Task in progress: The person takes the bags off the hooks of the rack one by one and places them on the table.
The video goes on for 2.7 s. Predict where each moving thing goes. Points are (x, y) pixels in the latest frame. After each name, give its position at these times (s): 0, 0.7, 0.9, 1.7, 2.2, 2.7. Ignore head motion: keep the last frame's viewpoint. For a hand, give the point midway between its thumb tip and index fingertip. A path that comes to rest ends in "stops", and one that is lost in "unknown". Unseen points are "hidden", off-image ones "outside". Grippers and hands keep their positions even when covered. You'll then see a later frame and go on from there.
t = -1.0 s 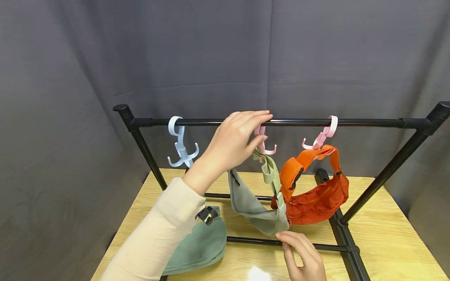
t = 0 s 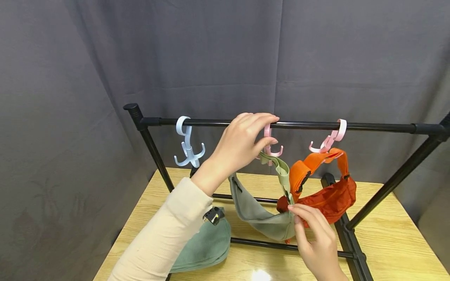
right hand: (290, 208) (290, 191) (290, 187) (285, 173) (275, 166) unknown

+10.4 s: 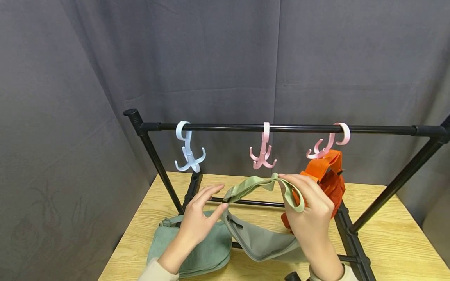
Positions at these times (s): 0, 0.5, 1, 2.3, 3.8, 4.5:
left hand: (227, 191) (227, 199) (229, 206) (225, 206) (220, 197) (221, 192)
right hand: (279, 176) (278, 177) (280, 176) (280, 179) (291, 200) (293, 213)

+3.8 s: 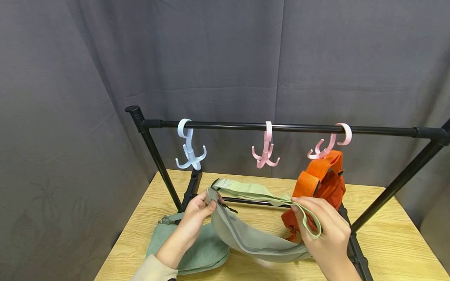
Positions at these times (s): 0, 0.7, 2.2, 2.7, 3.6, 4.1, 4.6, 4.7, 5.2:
grey-green crescent bag with light green strap: (260, 238) (257, 236) (255, 235) (256, 235) (259, 238) (261, 238) (264, 243) (265, 244) (265, 247)
right hand: (292, 200) (294, 213) (304, 223) (308, 228) (301, 241) (305, 241) (313, 237) stops

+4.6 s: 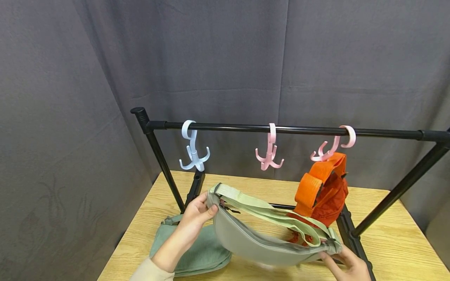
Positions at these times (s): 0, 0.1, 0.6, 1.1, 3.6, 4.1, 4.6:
grey-green crescent bag with light green strap: (267, 244) (268, 246) (267, 249) (267, 252) (260, 258) (258, 254) (256, 250)
left hand: (221, 198) (221, 199) (221, 203) (220, 208) (215, 211) (214, 209) (213, 204)

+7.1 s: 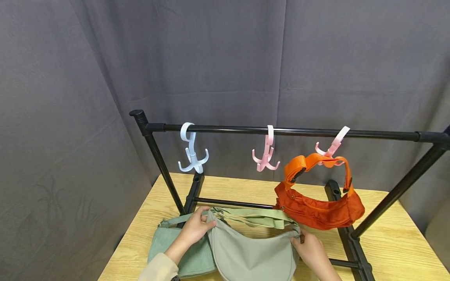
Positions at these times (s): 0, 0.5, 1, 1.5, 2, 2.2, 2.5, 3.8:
grey-green crescent bag with light green strap: (253, 252) (253, 251) (252, 252) (253, 252) (254, 252) (257, 255) (260, 259) (259, 260)
left hand: (216, 210) (214, 213) (214, 213) (213, 214) (214, 213) (216, 212) (219, 213) (234, 198)
right hand: (290, 232) (289, 232) (290, 233) (292, 227) (295, 228) (297, 228) (300, 227) (306, 232)

